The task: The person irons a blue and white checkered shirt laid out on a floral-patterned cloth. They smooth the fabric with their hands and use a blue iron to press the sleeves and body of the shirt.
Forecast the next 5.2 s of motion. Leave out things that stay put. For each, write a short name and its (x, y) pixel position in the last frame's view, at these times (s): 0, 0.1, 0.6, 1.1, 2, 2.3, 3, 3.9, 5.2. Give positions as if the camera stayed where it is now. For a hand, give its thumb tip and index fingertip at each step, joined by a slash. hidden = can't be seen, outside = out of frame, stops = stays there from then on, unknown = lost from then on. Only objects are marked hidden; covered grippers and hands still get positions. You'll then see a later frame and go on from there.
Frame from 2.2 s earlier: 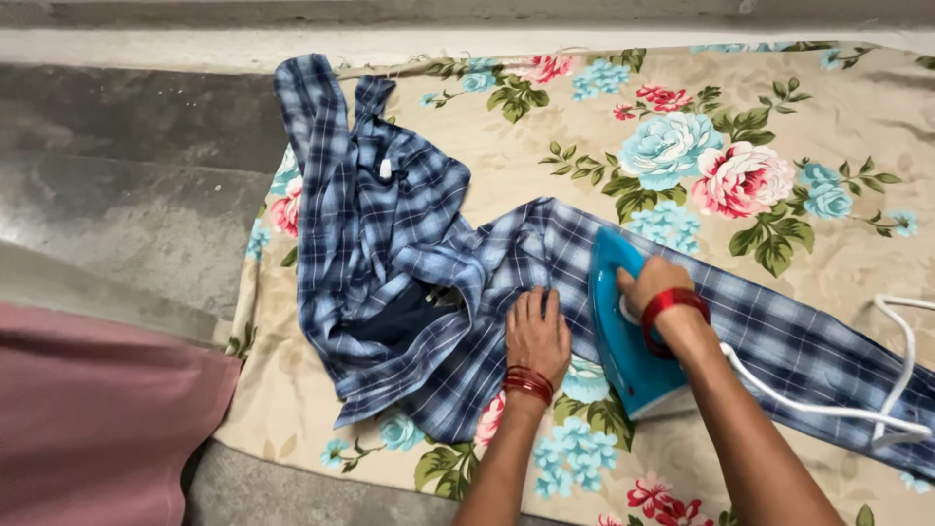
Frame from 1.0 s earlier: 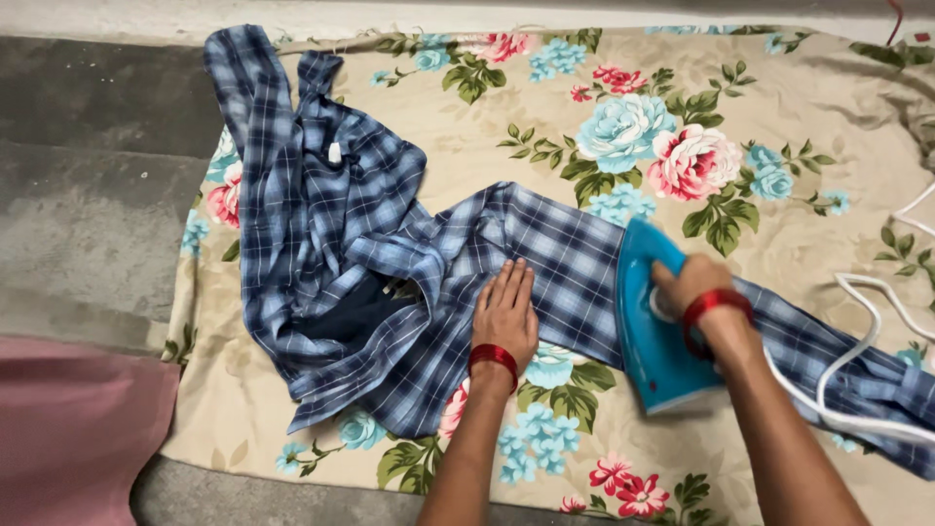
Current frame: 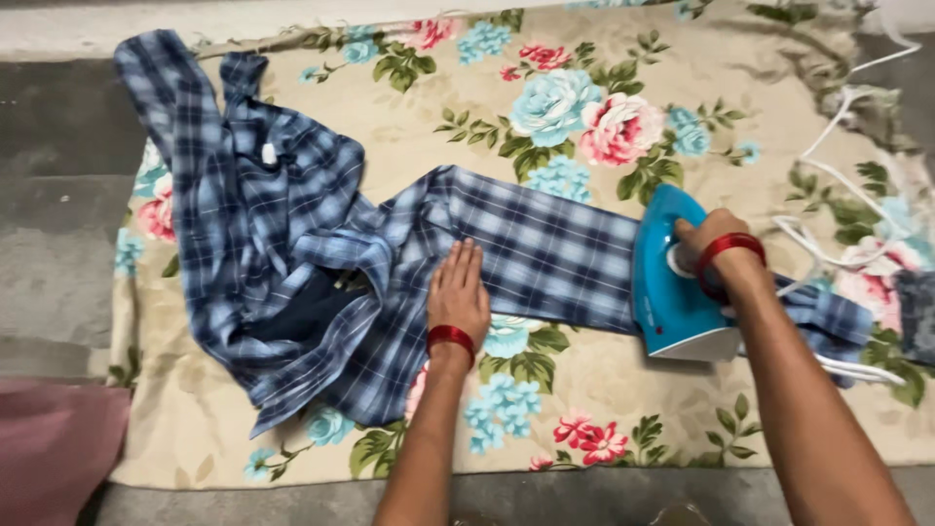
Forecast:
blue clothes iron: (684, 281) (684, 286) (730, 304) (736, 310) (784, 341) (811, 380) (733, 300) (725, 317) (652, 297)
left hand: (479, 283)/(475, 247) (480, 280)/(476, 245) (477, 279)/(473, 243) (516, 264)/(493, 233) (622, 313)/(619, 266) (636, 334)/(627, 280) (671, 406)/(665, 356) (546, 335)/(548, 312) (518, 325)/(514, 308)
right hand: (680, 229)/(712, 243) (678, 232)/(711, 245) (725, 250)/(756, 269) (738, 253)/(772, 267) (793, 289)/(823, 316) (802, 319)/(845, 340) (720, 299)/(714, 275) (719, 322)/(713, 295) (640, 293)/(640, 276)

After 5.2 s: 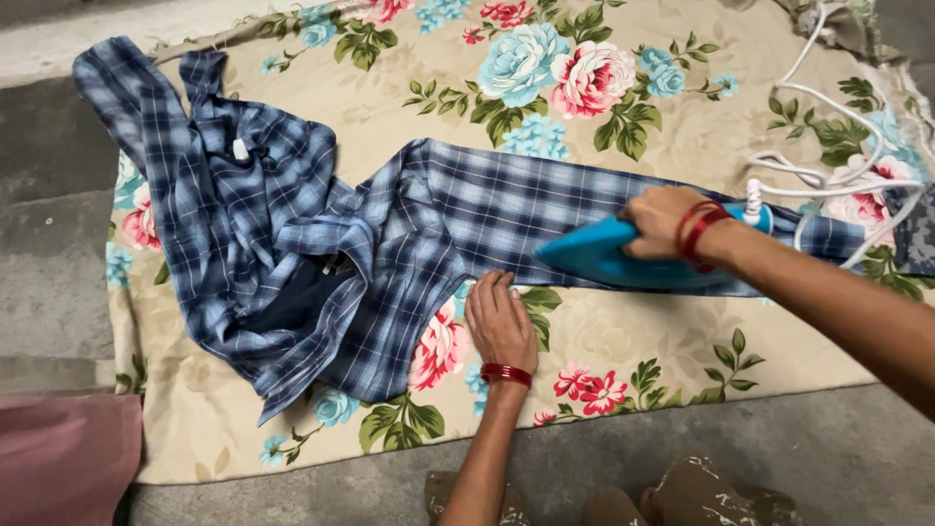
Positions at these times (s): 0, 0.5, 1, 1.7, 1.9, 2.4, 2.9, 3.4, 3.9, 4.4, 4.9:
blue clothes iron: (643, 251) (570, 241) (511, 231) (477, 206) (482, 214) (482, 230) (514, 266) (585, 278) (676, 291) (608, 241) (673, 245)
left hand: (513, 293)/(508, 277) (510, 294)/(504, 279) (495, 298)/(490, 278) (449, 297)/(450, 274) (447, 295)/(446, 276) (441, 297)/(444, 283) (439, 300)/(445, 283) (436, 297)/(443, 281) (479, 261)/(483, 243) (516, 246)/(497, 207) (513, 251)/(496, 212)
right hand: (631, 248)/(630, 232) (561, 224)/(566, 215) (487, 188)/(503, 182) (458, 167)/(471, 162) (444, 180)/(472, 169) (455, 193)/(481, 185) (491, 233)/(507, 222) (560, 242)/(585, 233) (647, 257)/(680, 254) (577, 209)/(613, 201) (644, 204)/(683, 204)

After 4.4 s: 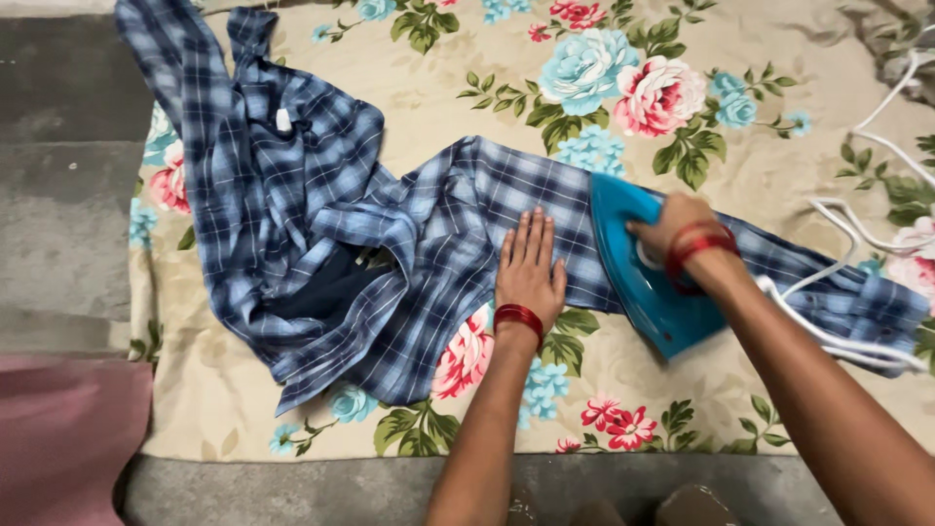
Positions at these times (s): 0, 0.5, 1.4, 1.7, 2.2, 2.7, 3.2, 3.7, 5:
blue clothes iron: (654, 266) (723, 278) (612, 234) (591, 279) (569, 272) (537, 219) (524, 214) (679, 296) (788, 322)
left hand: (561, 260)/(546, 216) (557, 265)/(545, 221) (540, 254)/(518, 216) (510, 248)/(503, 211) (500, 250)/(490, 210) (499, 252)/(484, 213) (495, 250)/(479, 211) (529, 255)/(489, 220) (590, 264)/(571, 217)
right hand: (628, 228)/(666, 223) (701, 233)/(743, 238) (587, 193)/(622, 184) (571, 241)/(600, 235) (543, 232)/(568, 229) (522, 174)/(539, 167) (510, 173)/(527, 165) (654, 263)/(694, 259) (782, 278)/(830, 287)

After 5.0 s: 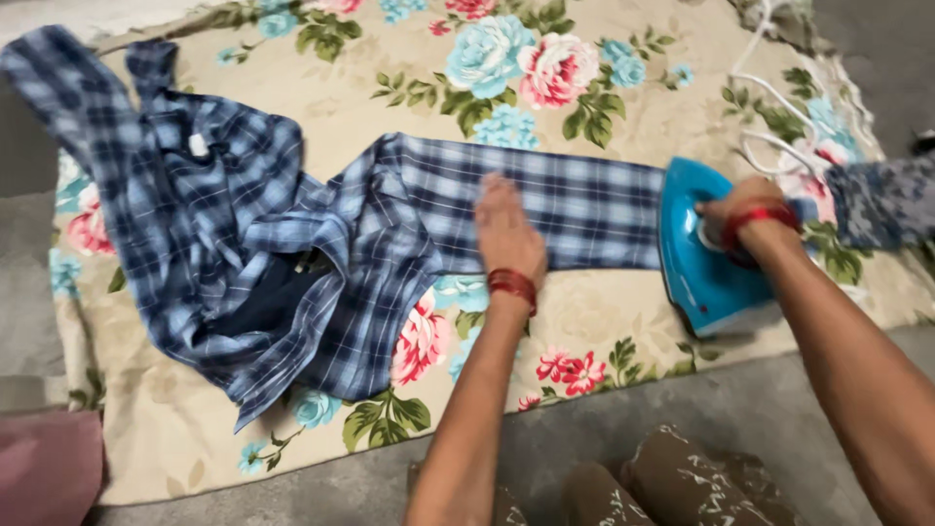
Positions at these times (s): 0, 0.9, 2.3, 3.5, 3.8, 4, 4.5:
blue clothes iron: (713, 251) (770, 303) (717, 63) stops
blue checkered shirt: (336, 237) (336, 237) (336, 237) (388, 240) (421, 221) (423, 214) (406, 213)
left hand: (530, 227)/(505, 186) (597, 226)/(577, 192) (460, 148)/(431, 137) (444, 218)/(395, 193) (418, 234)/(373, 233) (437, 222)/(397, 213) (470, 192)/(438, 185)
right hand: (696, 210)/(737, 211) (738, 250)/(783, 282) (556, 151)/(598, 114) (565, 153)/(566, 137) (632, 187)/(633, 178) (619, 191)/(626, 182) (528, 192)/(524, 134)

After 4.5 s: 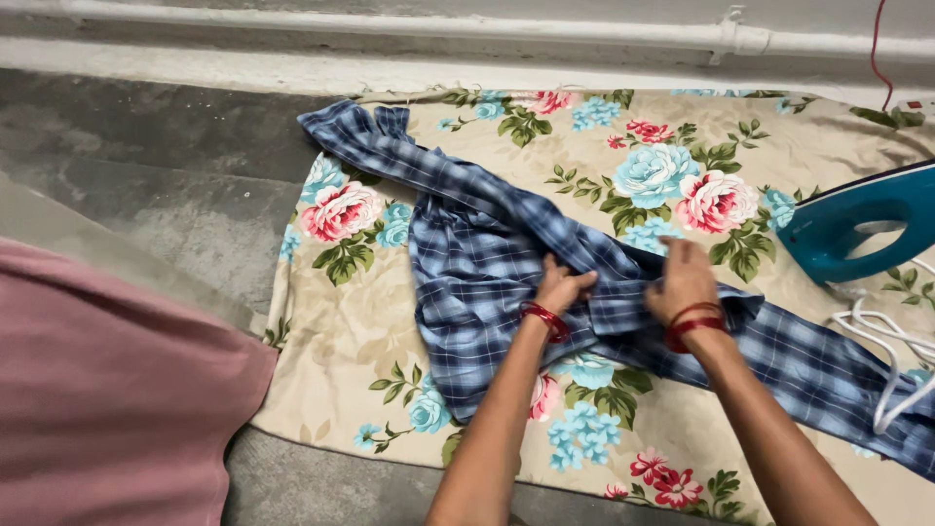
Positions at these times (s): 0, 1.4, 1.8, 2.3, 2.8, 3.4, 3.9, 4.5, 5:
blue checkered shirt: (541, 270) (558, 297) (561, 289) (600, 300) (597, 301) (592, 277) (519, 75) (525, 235) (532, 243)
left hand: (595, 271)/(566, 259) (483, 264)/(485, 264) (647, 242)/(649, 245) (702, 386)/(709, 352) (616, 378)/(583, 333) (492, 155)/(533, 142) (531, 124)/(520, 90) (483, 327)/(487, 291) (531, 339)/(545, 328)
right hand: (654, 284)/(664, 234) (682, 296)/(676, 300) (740, 256)/(726, 258) (708, 290)/(731, 288) (715, 262)/(721, 256) (780, 225)/(755, 219) (811, 204)/(799, 189) (736, 366)/(722, 361) (810, 354)/(797, 336)

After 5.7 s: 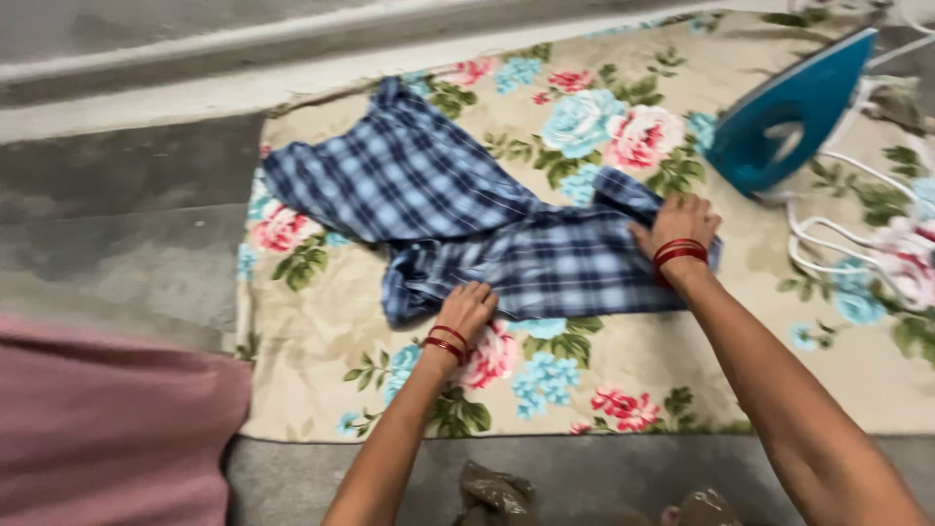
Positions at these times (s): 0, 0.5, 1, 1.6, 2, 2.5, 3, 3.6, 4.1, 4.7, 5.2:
blue checkered shirt: (467, 219) (466, 212) (474, 227) (470, 220) (473, 217) (488, 226) (477, 226) (471, 246) (451, 265) (468, 227) (454, 233)
left hand: (485, 310)/(489, 303) (411, 270)/(429, 257) (429, 316)/(442, 294) (432, 304)/(442, 292) (431, 307)/(443, 292) (415, 299)/(403, 235) (336, 282)/(343, 256) (434, 295)/(441, 282) (413, 284)/(416, 293) (473, 180)/(473, 175) (398, 187)/(377, 185)
right hand: (641, 224)/(671, 209) (797, 208)/(794, 205) (823, 335)/(818, 335) (770, 278)/(743, 248) (845, 338)/(849, 318) (712, 344)/(695, 296) (709, 353)/(690, 304) (724, 350)/(706, 298) (822, 342)/(805, 340) (779, 264)/(786, 259) (597, 236)/(593, 215)

